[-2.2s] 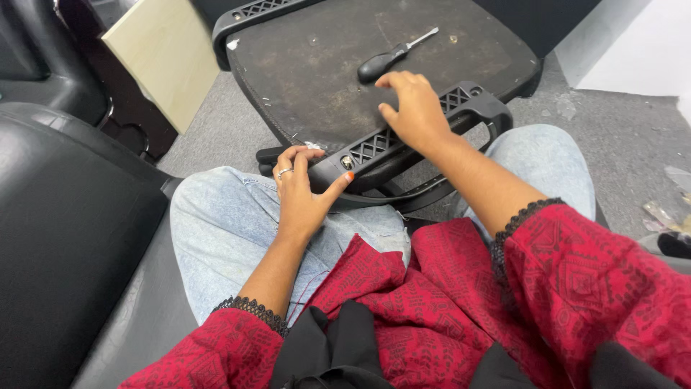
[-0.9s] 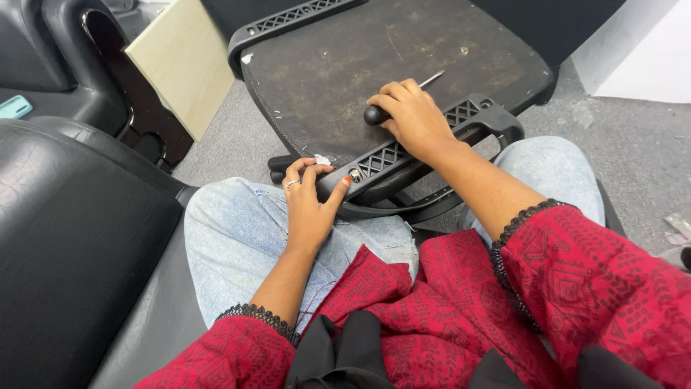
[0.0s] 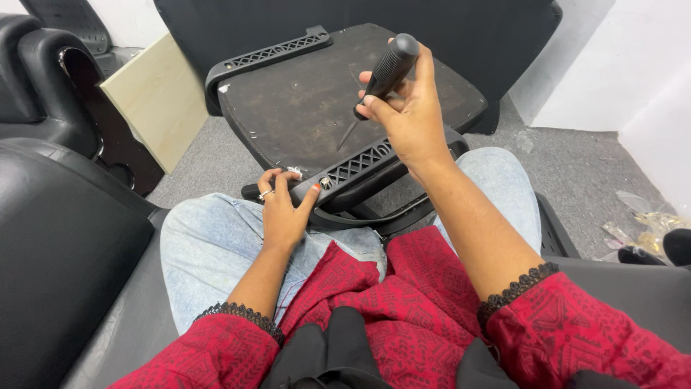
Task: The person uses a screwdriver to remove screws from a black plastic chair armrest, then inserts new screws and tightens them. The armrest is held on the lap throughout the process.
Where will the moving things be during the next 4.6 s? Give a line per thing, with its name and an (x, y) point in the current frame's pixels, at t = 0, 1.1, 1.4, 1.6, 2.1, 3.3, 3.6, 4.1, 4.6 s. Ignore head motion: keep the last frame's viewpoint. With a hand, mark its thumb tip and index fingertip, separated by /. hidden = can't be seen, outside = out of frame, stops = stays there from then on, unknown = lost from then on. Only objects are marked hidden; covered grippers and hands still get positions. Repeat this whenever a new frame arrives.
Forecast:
black-handled screwdriver: (380, 86) (352, 101) (352, 100) (348, 99) (324, 103) (330, 100) (326, 102) (330, 98) (325, 100)
left hand: (316, 192)/(296, 180) (318, 185)/(275, 165) stops
right hand: (369, 99)/(398, 41) (345, 108)/(373, 51) (343, 107)/(370, 52) (336, 111)/(370, 48) (316, 128)/(324, 51) (321, 123)/(334, 39) (305, 124)/(326, 38) (312, 109)/(326, 38) (327, 119)/(323, 34)

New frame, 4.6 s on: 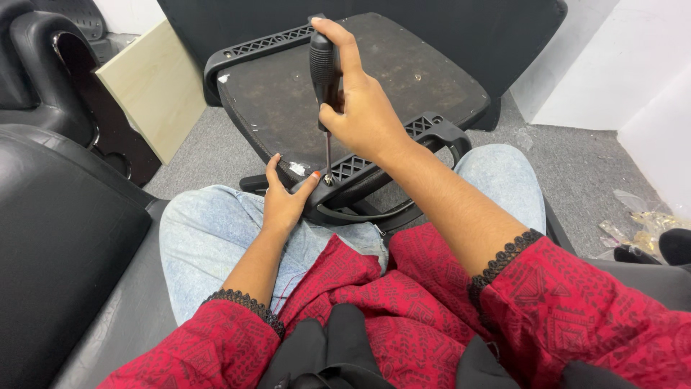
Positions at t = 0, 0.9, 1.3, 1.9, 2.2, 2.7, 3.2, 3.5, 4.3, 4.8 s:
right hand: (326, 109)/(322, 19) (321, 117)/(330, 28) (305, 127)/(315, 41) (308, 120)/(324, 25) (324, 116)/(320, 24) (309, 118)/(320, 24) (313, 119)/(333, 28) (312, 109)/(323, 27) (320, 99)/(333, 24) (307, 109)/(329, 25)

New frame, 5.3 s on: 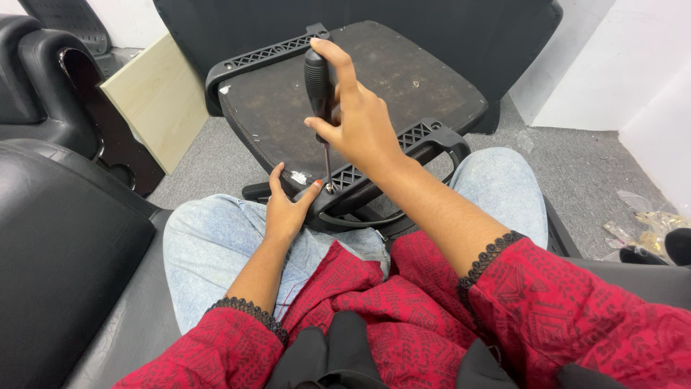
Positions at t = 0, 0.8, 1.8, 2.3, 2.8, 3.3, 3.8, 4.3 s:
black-handled screwdriver: (320, 99) (335, 99) (324, 98) (318, 99) (340, 96) (324, 99) (312, 102) (316, 101)
right hand: (309, 125)/(325, 47) (323, 123)/(343, 46) (319, 121)/(323, 41) (306, 119)/(313, 41) (322, 119)/(346, 41) (311, 125)/(327, 46) (311, 134)/(309, 51) (315, 129)/(304, 43)

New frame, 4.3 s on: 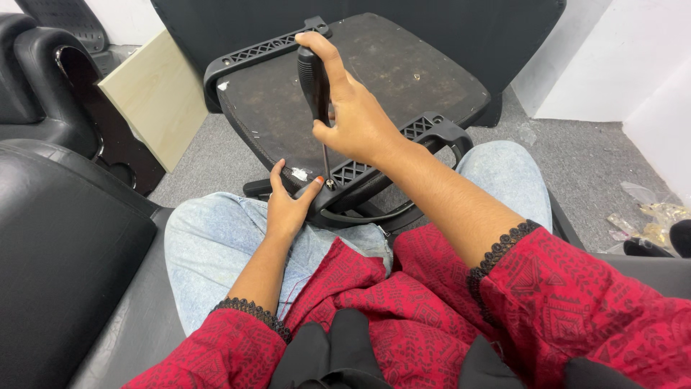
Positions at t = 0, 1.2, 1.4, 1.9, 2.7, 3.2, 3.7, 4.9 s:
black-handled screwdriver: (316, 95) (328, 91) (329, 93) (319, 96) (314, 96) (331, 92) (320, 98) (324, 98)
right hand: (316, 124)/(303, 35) (322, 114)/(333, 29) (315, 120)/(333, 36) (309, 120)/(319, 40) (300, 115)/(307, 43) (316, 112)/(336, 31) (309, 120)/(318, 44) (313, 126)/(317, 43)

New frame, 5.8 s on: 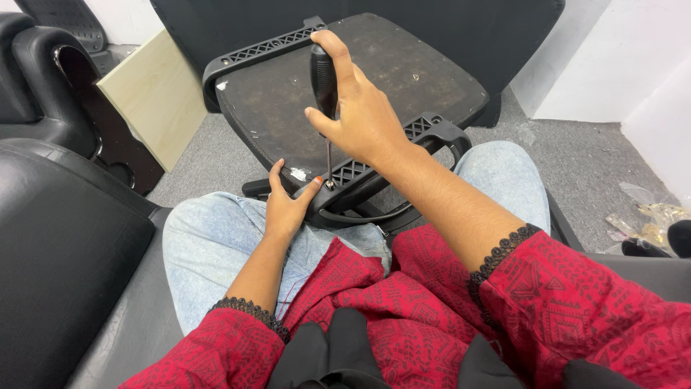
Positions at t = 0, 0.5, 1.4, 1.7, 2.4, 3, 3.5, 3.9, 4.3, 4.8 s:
right hand: (314, 114)/(322, 35) (306, 110)/(320, 38) (320, 108)/(323, 40) (311, 110)/(320, 41) (310, 121)/(309, 44) (309, 126)/(308, 41) (313, 116)/(325, 38) (326, 114)/(332, 29) (310, 121)/(322, 40) (315, 114)/(317, 43)

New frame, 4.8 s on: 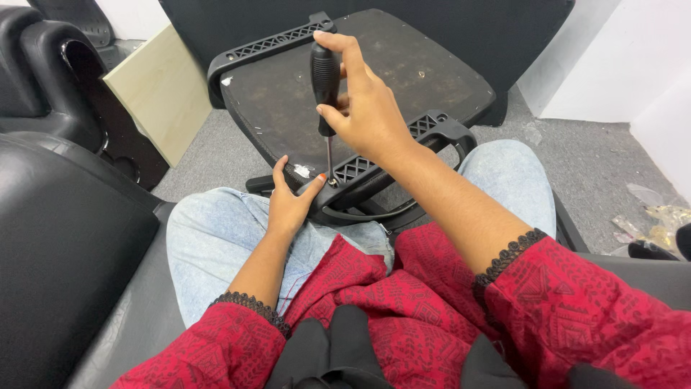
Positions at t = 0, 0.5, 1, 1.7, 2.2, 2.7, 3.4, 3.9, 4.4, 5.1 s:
black-handled screwdriver: (325, 91) (323, 91) (323, 91) (332, 92) (332, 92) (329, 89) (326, 93) (329, 93) (347, 89) (332, 94)
right hand: (322, 110)/(325, 38) (317, 110)/(321, 36) (324, 113)/(317, 29) (323, 118)/(331, 34) (329, 117)/(337, 34) (325, 98)/(330, 34) (325, 116)/(322, 35) (316, 120)/(323, 35) (333, 119)/(351, 29) (322, 124)/(333, 34)

